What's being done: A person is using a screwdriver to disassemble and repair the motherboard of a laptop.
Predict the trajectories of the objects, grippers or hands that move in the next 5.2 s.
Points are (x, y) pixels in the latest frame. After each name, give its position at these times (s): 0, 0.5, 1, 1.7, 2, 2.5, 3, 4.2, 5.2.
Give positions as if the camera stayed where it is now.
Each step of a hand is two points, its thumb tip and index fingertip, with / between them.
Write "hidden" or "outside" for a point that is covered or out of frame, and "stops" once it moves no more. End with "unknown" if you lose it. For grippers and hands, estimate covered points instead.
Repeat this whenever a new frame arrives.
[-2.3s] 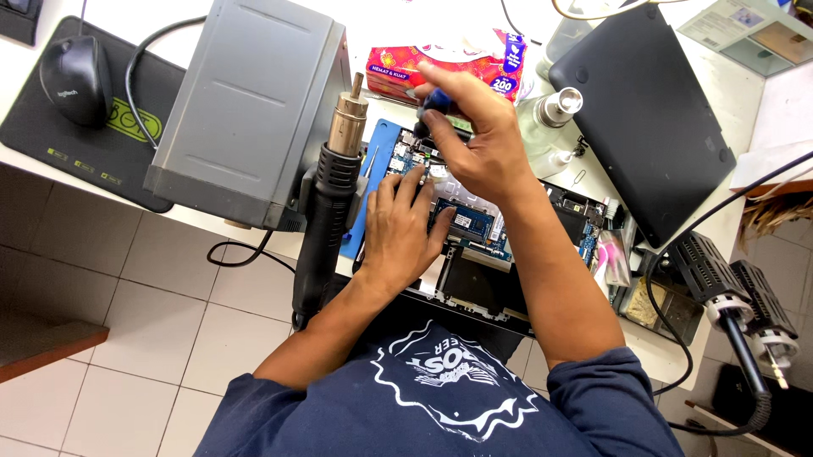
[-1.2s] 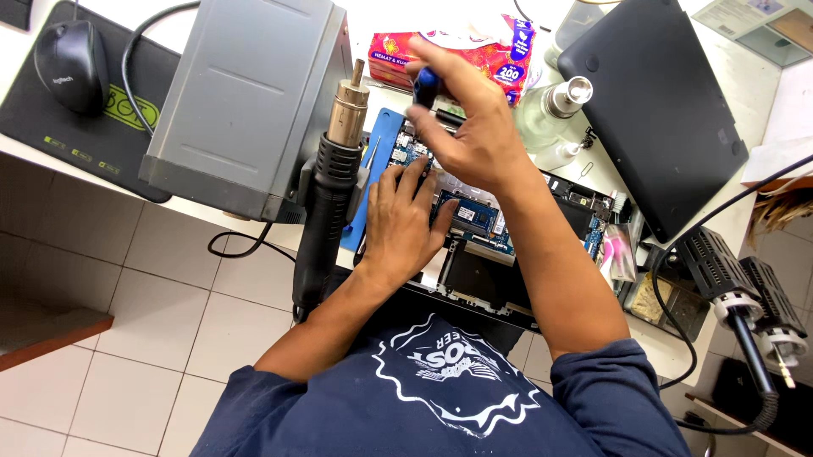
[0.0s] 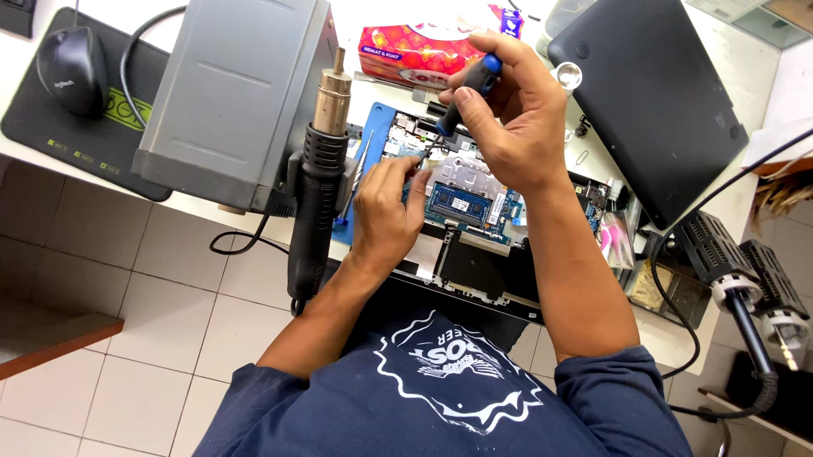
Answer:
blue and gray screwdriver: (457, 110) (492, 127) (483, 133) (463, 217) (455, 213) (452, 207) (448, 207) (447, 223) (439, 226)
left hand: (426, 172)/(420, 164) (444, 168)/(444, 160) (464, 179)/(462, 154) (452, 187)/(463, 167) (446, 182)/(457, 173) (442, 180)/(455, 171) (437, 181)/(452, 173) (437, 195)/(456, 186) (445, 198)/(455, 188)
right hand: (458, 92)/(470, 44) (498, 100)/(520, 59) (478, 113)/(508, 65) (435, 134)/(438, 123) (433, 135)/(438, 125) (437, 137)/(440, 128) (436, 138)/(441, 128) (432, 162)/(433, 147) (541, 207)/(557, 173)

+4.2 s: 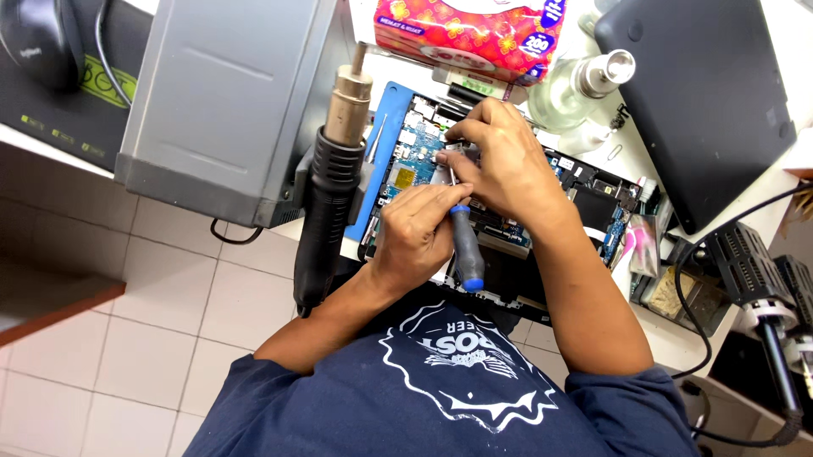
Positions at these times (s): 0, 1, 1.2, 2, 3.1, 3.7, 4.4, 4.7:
blue and gray screwdriver: (464, 232) (454, 233) (455, 235) (452, 230) (452, 226) (451, 225) (456, 226) (489, 224)
left hand: (453, 200)/(476, 193) (462, 203)/(474, 193) (460, 203)/(475, 194) (449, 202)/(468, 190) (459, 199)/(474, 190) (454, 202)/(472, 191) (452, 202)/(478, 188) (476, 202)/(506, 189)
right hand: (448, 157)/(451, 140) (565, 214)/(586, 176) (573, 210)/(593, 174) (571, 209)/(583, 178) (523, 231)/(525, 240) (515, 235)/(525, 245) (523, 217)/(523, 205) (497, 281)/(526, 207)

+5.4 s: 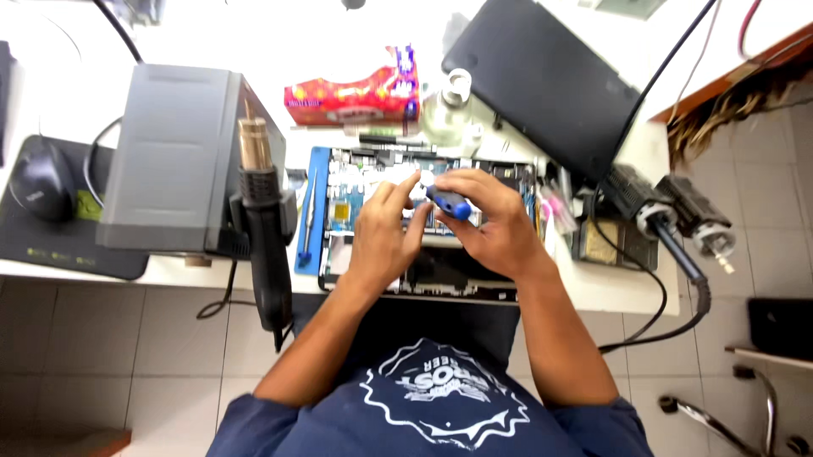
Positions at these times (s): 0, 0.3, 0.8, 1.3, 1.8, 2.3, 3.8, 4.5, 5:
blue and gray screwdriver: (443, 199) (465, 189) (502, 212) (505, 249) (475, 269) (472, 270) (473, 277) (471, 292) (479, 288)
left hand: (428, 204)/(420, 174) (433, 217)/(430, 187) (455, 249)/(471, 224) (445, 287)/(458, 248) (441, 285)/(461, 264) (440, 285)/(457, 269) (458, 281)/(459, 284) (463, 288)/(460, 288) (472, 289)/(468, 287)
right hand: (432, 213)/(434, 186) (454, 198)/(458, 171) (495, 215)/(535, 173) (496, 254)/(518, 220) (467, 283)/(472, 248) (465, 283)/(468, 248) (452, 282)/(466, 258) (464, 294)/(454, 272) (475, 287)/(453, 272)

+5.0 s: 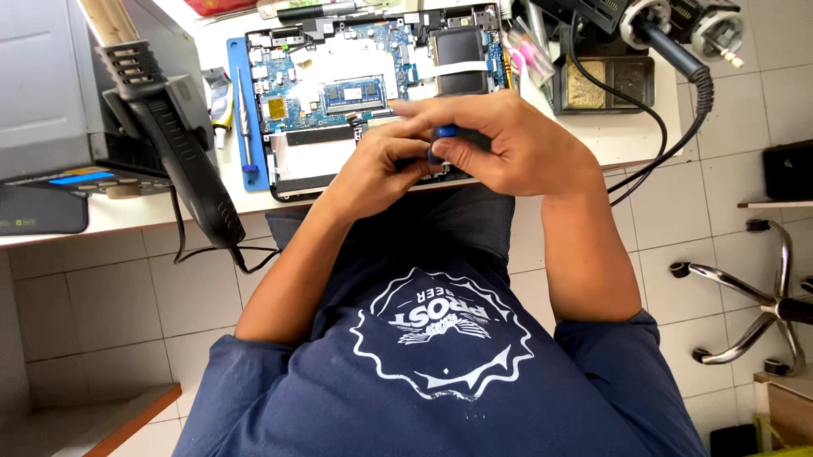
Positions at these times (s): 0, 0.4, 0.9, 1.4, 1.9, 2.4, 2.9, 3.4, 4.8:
blue and gray screwdriver: (440, 145) (434, 148) (420, 152) (431, 144) (428, 144) (423, 139) (434, 132) (433, 123) (478, 58)
left hand: (444, 163)/(440, 163) (441, 163)/(415, 175) (437, 167)/(429, 163) (427, 168)/(421, 173) (432, 167)/(418, 166) (436, 164)/(424, 161) (440, 168)/(430, 156) (425, 184)/(428, 146) (440, 102)/(453, 101)
right hand: (435, 145)/(406, 131) (420, 161)/(410, 134) (405, 165)/(397, 142) (408, 145)/(392, 127) (400, 152)/(391, 112) (396, 158)/(392, 101) (408, 154)/(407, 95) (423, 143)/(413, 85) (473, 60)/outside

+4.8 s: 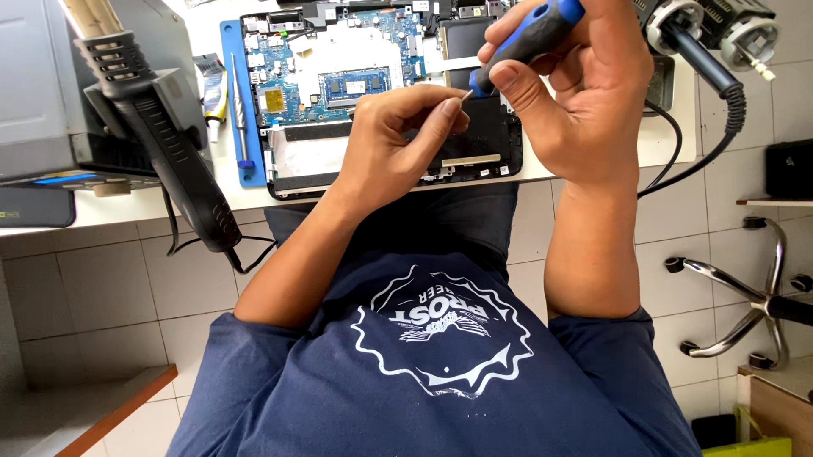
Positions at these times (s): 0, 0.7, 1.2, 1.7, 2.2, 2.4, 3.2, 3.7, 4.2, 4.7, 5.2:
blue and gray screwdriver: (502, 63) (495, 60) (489, 53) (458, 63) (495, 48) (492, 42) (513, 32) (512, 30) (499, 27) (524, 33) outside
left hand: (454, 105)/(468, 103) (439, 103)/(457, 101) (457, 109)/(458, 58) (433, 106)/(445, 89) (458, 173)/(443, 106) (457, 169)/(441, 118) (458, 169)/(448, 103) (455, 169)/(450, 103) (458, 173)/(451, 107) (477, 127)/(470, 70) (496, 89)/(498, 38)
right hand: (495, 65)/outside (488, 61)/outside (473, 55)/(511, 5) (430, 80)/outside (484, 40)/(514, 2) (482, 31)/outside (519, 4)/(547, 0) (513, 9)/outside (473, 39)/outside (493, 51)/outside outside

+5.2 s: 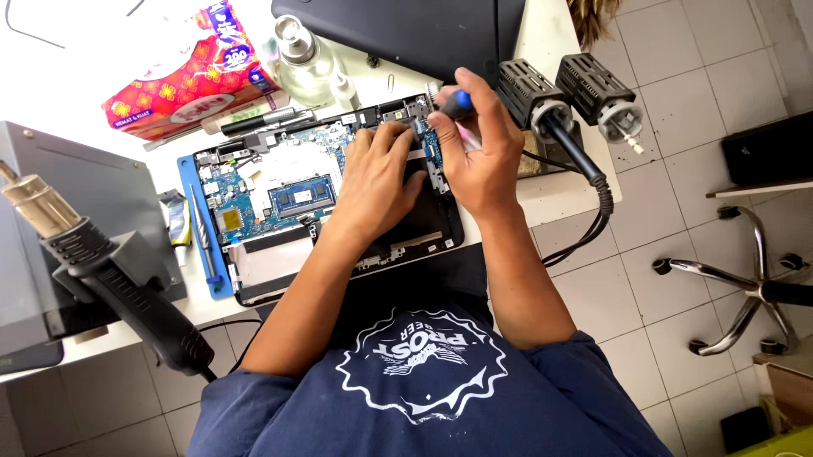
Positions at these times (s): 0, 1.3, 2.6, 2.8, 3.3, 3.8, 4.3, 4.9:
blue and gray screwdriver: (450, 110) (428, 110) (416, 115) (420, 107) (416, 105) (402, 106) (424, 103) (407, 106)
left hand: (422, 175)/(413, 135) (407, 170)/(411, 140) (419, 126)/(424, 128) stops
right hand: (434, 112)/(458, 78) (404, 111)/(430, 77) (430, 92)/(402, 71) (401, 112)/(401, 70) (411, 93)/(413, 63) (394, 102)/(404, 77) (406, 90)/(405, 67) (385, 99)/(400, 76)

